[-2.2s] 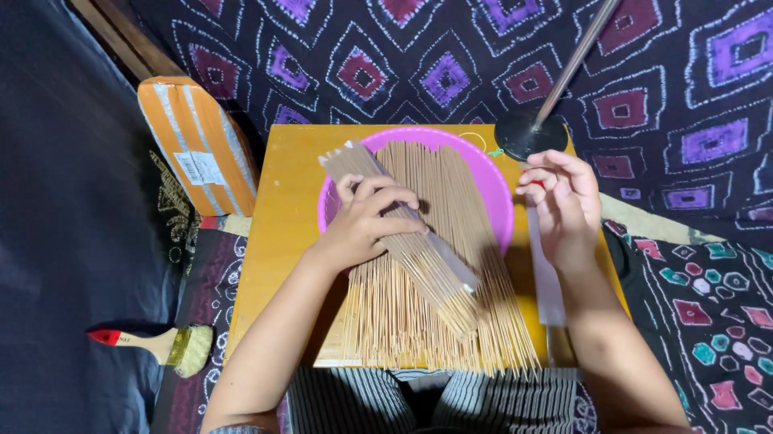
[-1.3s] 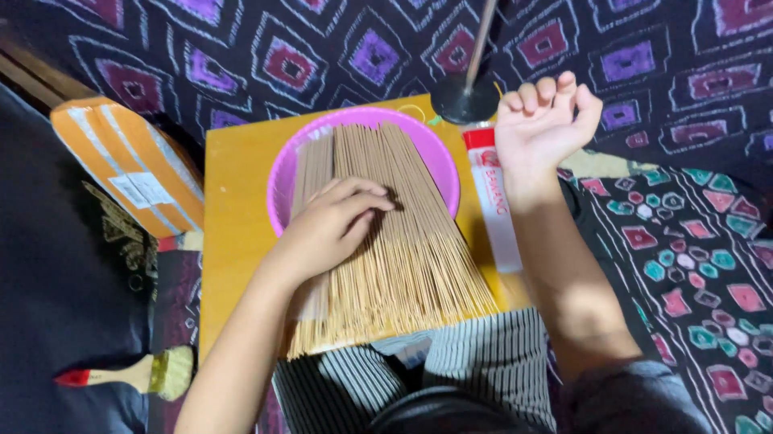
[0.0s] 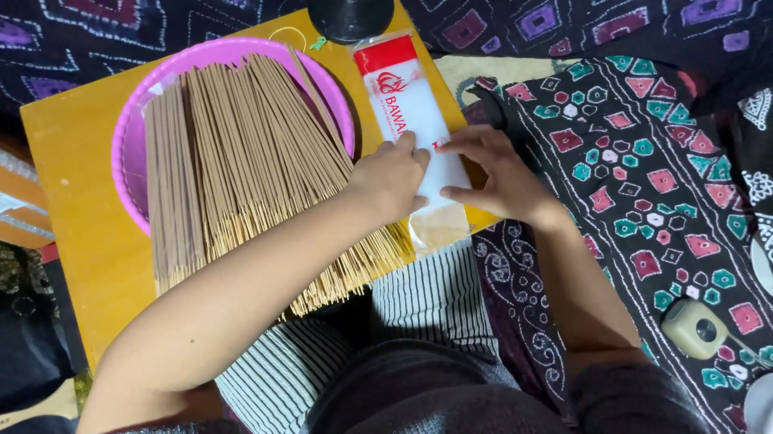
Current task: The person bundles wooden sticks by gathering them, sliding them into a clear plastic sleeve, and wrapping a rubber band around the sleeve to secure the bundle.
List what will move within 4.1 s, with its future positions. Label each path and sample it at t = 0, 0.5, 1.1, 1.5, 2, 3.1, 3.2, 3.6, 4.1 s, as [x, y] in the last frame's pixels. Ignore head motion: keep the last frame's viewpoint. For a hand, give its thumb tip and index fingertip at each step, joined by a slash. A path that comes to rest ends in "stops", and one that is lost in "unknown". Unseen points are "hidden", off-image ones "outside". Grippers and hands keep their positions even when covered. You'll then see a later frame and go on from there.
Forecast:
bundle of sticks in clear sleeve: [173, 199] [173, 199] [173, 199] [173, 199] [173, 199] [173, 199] [173, 199] [211, 227] [188, 228]
red and white BAWANG plastic bag: [408, 130] [410, 122] [420, 94] [411, 89] [431, 71] [382, 88] [382, 89] [390, 97] [390, 97]
left hand: [420, 198]/[415, 158] [418, 169]/[414, 151] [383, 14]/[383, 11] [374, 20]/[359, 21] [405, 108]/[395, 100] [250, 135]/[254, 109] [190, 148]/[189, 124] [181, 246]/[165, 256] [152, 218]/[141, 212]
right hand: [443, 191]/[440, 153] [452, 165]/[451, 161] outside [471, 18]/outside outside [439, 141]/[434, 143] [427, 135]/[419, 141] [291, 198]/[284, 197] [230, 246]/[167, 209]

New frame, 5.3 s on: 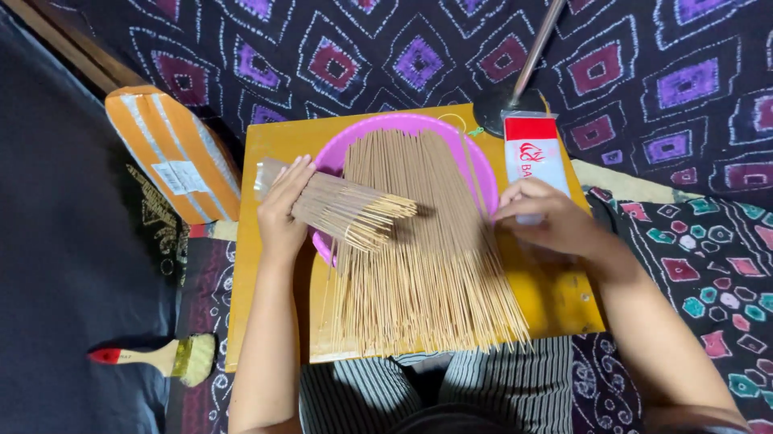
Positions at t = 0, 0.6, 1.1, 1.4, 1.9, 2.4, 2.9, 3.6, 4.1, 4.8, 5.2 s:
bundle of sticks in clear sleeve: [332, 203] [348, 202] [334, 199] [320, 197] [297, 185] [298, 185] [343, 175] [352, 181] [355, 179] [337, 181] [326, 180]
single wooden incense stick: [487, 219] [482, 214] [472, 213] [565, 143] [572, 136] [539, 144] [499, 151] [500, 151] [501, 151] [351, 174] hidden
left hand: [316, 185]/[317, 165] [341, 194]/[341, 175] [342, 197]/[343, 178] [331, 188]/[334, 170] [307, 190]/[307, 165] [308, 189]/[309, 166] [314, 183]/[330, 164] [322, 185]/[336, 173] [321, 189]/[338, 174] [319, 190]/[336, 172] [314, 195]/[328, 169]
right hand: [508, 229]/[495, 222] [489, 231]/[482, 228] [477, 221]/[464, 217] [541, 135]/[548, 132] [590, 132]/[697, 120] [546, 150]/[661, 139] [503, 151]/[634, 132] [516, 148]/[609, 121] [510, 144]/[643, 116] [457, 192]/[449, 150] [474, 196]/[462, 194]

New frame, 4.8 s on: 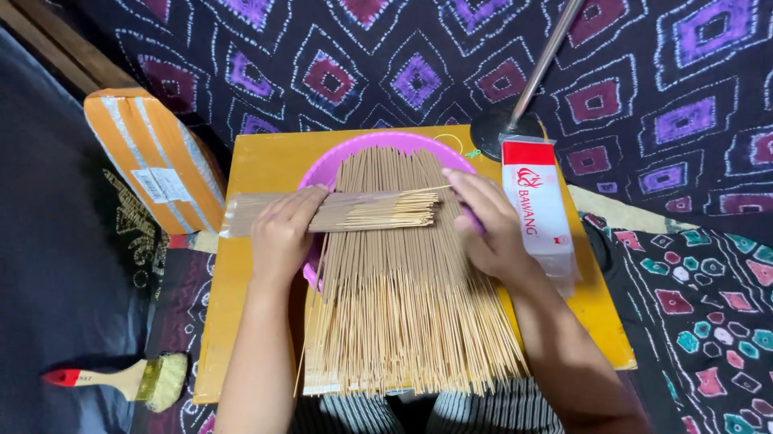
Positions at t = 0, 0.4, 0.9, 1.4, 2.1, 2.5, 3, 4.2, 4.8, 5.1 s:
single wooden incense stick: hidden hidden [478, 270] [533, 203] [568, 161] [572, 164] [571, 164] hidden hidden hidden
right hand: [453, 218]/[447, 174] [469, 220]/[458, 218] [489, 297]/[479, 299] [524, 200]/[531, 189] [653, 151]/[740, 152] [623, 149]/[718, 149] [628, 158]/[721, 167] [439, 275]/[433, 272] [437, 294]/[430, 297] [442, 276]/[440, 279]

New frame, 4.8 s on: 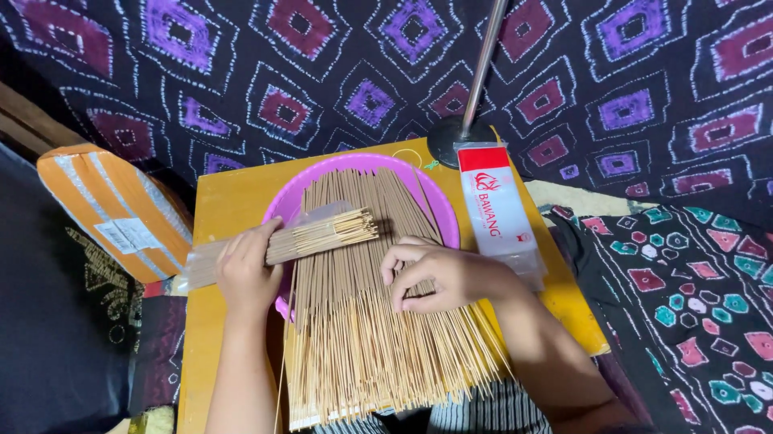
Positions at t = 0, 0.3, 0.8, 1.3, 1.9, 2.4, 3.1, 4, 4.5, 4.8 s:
bundle of sticks in clear sleeve: [283, 246] [286, 247] [282, 244] [283, 247] [284, 249] [289, 247] [295, 249] [298, 251] [293, 247] [284, 247]
single wooden incense stick: hidden [400, 287] [522, 178] [515, 169] [518, 177] [507, 181] [481, 189] [412, 209] hidden hidden
left hand: [271, 246]/[281, 223] [276, 246]/[284, 230] [269, 251]/[279, 225] [273, 253]/[282, 227] [277, 250]/[282, 229] [280, 251]/[286, 229] [289, 252]/[295, 229] [294, 251]/[299, 231] [282, 248]/[293, 228] [272, 242]/[281, 231]
right hand: [405, 308]/[398, 312] [403, 290]/[402, 294] [542, 179]/[634, 171] [586, 160]/[650, 155] [587, 160]/[663, 156] [557, 164]/[645, 158] [511, 187]/[611, 165] [457, 198]/[549, 172] [386, 251]/[377, 203] [423, 230]/[410, 217]

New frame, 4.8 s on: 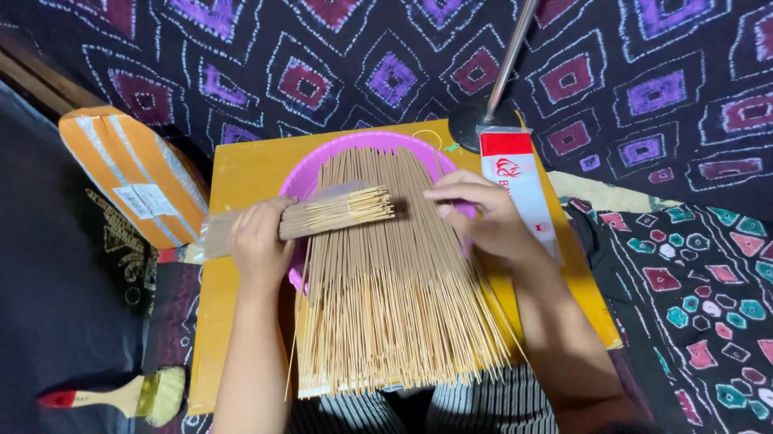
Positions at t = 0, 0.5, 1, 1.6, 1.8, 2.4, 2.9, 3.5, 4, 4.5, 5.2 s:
single wooden incense stick: hidden hidden [469, 281] [468, 263] [516, 208] [554, 143] [538, 151] [501, 163] [460, 181] [454, 179] [467, 172]
left hand: [286, 213]/[296, 202] [286, 214]/[293, 201] [284, 212]/[294, 201] [290, 214]/[297, 201] [291, 216]/[298, 202] [293, 220]/[299, 200] stops
right hand: [441, 210]/[429, 195] [479, 274]/[467, 281] [480, 288]/[471, 291] [475, 270]/[472, 274] [498, 201]/[499, 196] [618, 146]/[644, 134] [595, 144]/[621, 131] [546, 154]/[599, 136] [501, 173]/[601, 154] [531, 172]/[608, 172] [569, 162]/[621, 155]

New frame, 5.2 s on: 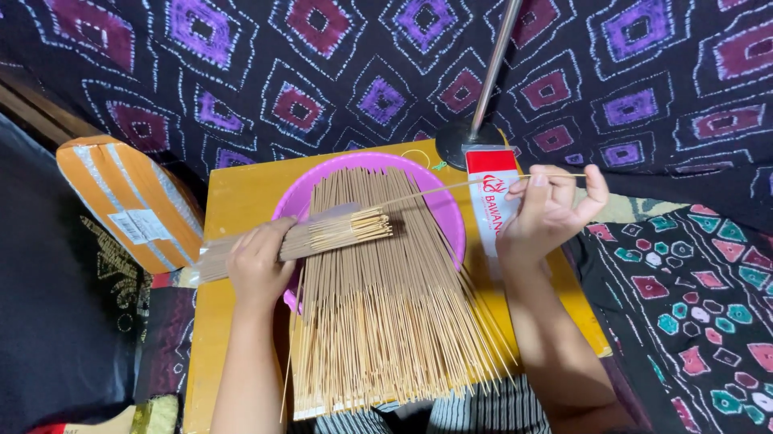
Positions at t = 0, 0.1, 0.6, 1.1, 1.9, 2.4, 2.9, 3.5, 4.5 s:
single wooden incense stick: [449, 187] [435, 188] [445, 186] [356, 214] hidden hidden hidden hidden hidden
single wooden incense stick: hidden hidden hidden hidden hidden [471, 287] [509, 243] [531, 163] [490, 192]
left hand: [289, 240]/[296, 222] [289, 240]/[297, 223] [292, 239]/[298, 222] [293, 240]/[299, 223] [283, 239]/[295, 221] [280, 232]/[279, 224] [286, 244]/[283, 215] [300, 249]/[283, 219] [286, 253]/[293, 216]
right hand: [545, 173]/[593, 166] [519, 179]/[571, 170] [540, 178]/[588, 173] [456, 190]/[475, 182] [470, 256]/[461, 265] [487, 305]/[477, 292] [518, 264]/[508, 252] [611, 155]/[615, 133] [538, 194]/[630, 188]

